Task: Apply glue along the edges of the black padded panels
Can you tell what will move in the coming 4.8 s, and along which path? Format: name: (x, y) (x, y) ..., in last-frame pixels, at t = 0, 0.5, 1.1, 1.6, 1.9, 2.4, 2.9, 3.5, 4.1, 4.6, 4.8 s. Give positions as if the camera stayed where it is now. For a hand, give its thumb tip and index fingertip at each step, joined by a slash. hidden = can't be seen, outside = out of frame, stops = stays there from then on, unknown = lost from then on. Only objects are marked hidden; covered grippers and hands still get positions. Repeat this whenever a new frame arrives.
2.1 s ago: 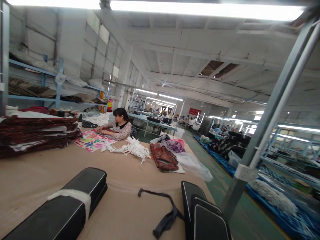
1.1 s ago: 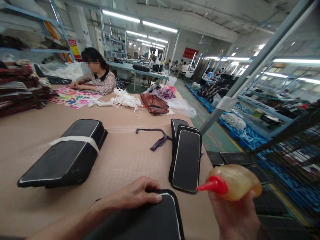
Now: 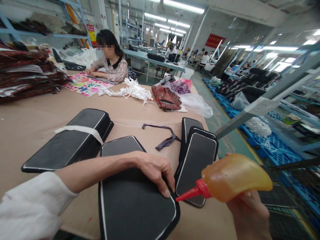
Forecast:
glue squeeze bottle with red nozzle: (233, 178) (231, 181) (235, 183) (235, 185) (235, 187) (235, 189) (234, 194) (232, 198) stops
black padded panel with white trim: (134, 197) (132, 199) (131, 195) (131, 194) (129, 195) (127, 197) (125, 195) (123, 190) (122, 182) (125, 179) (125, 178)
left hand: (169, 200)/(176, 204) (167, 202)/(175, 206) (166, 187)/(171, 188) (164, 177)/(166, 178) (163, 175)/(164, 176) (163, 172)/(162, 173) (163, 169)/(163, 172) (161, 165)/(160, 168) (156, 156)/(156, 160) (155, 151)/(152, 156) (153, 149)/(151, 154)
right hand: (241, 187)/(233, 164) (239, 189)/(232, 165) (240, 192)/(244, 174) (240, 194)/(246, 178) (240, 193)/(242, 179) (239, 199)/(243, 184) (242, 205)/(244, 186) (239, 207)/(238, 187) (235, 206)/(242, 190) (229, 202)/(237, 187) (225, 204)/(242, 191)

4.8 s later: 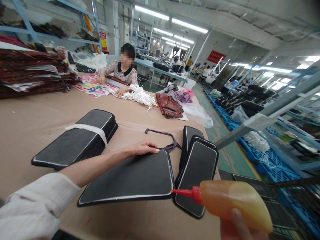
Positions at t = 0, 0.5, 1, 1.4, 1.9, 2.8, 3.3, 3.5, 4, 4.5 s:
glue squeeze bottle with red nozzle: (233, 202) (235, 200) (226, 190) (218, 186) (216, 185) (216, 188) (222, 189) (227, 186) (239, 195) (245, 206)
black padded panel with white trim: (133, 178) (134, 183) (132, 184) (130, 185) (132, 188) (139, 190) (143, 192) (144, 180) (143, 185) (141, 189)
left hand: (160, 152)/(157, 157) (158, 147)/(155, 151) (156, 147)/(153, 151) (155, 147)/(151, 149) (156, 148)/(152, 150) (152, 151)/(149, 153) (141, 186)/(146, 175) (137, 174)/(142, 162) (137, 171)/(148, 154) (137, 172)/(148, 157)
right hand: (227, 209)/(243, 199) (229, 203)/(246, 199) (224, 192)/(240, 185) (218, 187)/(229, 182) (212, 188)/(221, 184) (221, 189)/(219, 181) (229, 189)/(224, 184) (234, 187)/(230, 179) (241, 197)/(246, 192) (248, 210)/(256, 202)

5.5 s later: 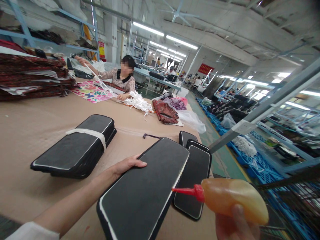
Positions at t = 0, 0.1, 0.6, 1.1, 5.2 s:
glue squeeze bottle with red nozzle: (231, 199) (231, 199) (232, 202) (230, 203) (189, 187)
black padded panel with white trim: (149, 184) (149, 184) (153, 182) (154, 179) (174, 160)
left hand: (146, 165)/(152, 157) (147, 165)/(153, 156) (151, 162)/(155, 154) (151, 159)/(155, 154) (181, 168)/(182, 174)
right hand: (222, 203)/(230, 199) (226, 203)/(232, 197) (235, 209)/(240, 198) (222, 209)/(229, 203) (200, 193)/(191, 185)

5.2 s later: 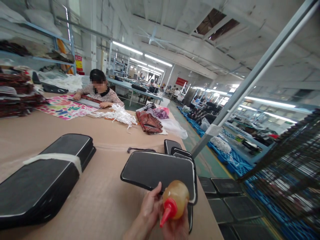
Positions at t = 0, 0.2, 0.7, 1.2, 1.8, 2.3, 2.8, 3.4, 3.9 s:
glue squeeze bottle with red nozzle: (175, 199) (179, 200) (169, 207) (189, 202) (214, 195) (213, 198) (213, 201) (220, 212) (219, 213)
black padded panel with white trim: (159, 173) (159, 177) (147, 181) (130, 182) (123, 197) (123, 198) (123, 196) (126, 191) (128, 195)
left hand: (166, 181)/(168, 187) (158, 208)/(162, 207) (150, 169)/(156, 158) (134, 167)/(146, 153) (129, 170)/(140, 162) (129, 170)/(142, 161) (128, 177)/(143, 172) (130, 174)/(142, 166) (132, 176)/(143, 165)
right hand: (185, 203)/(177, 197) (190, 206)/(180, 198) (181, 207)/(170, 201) unknown

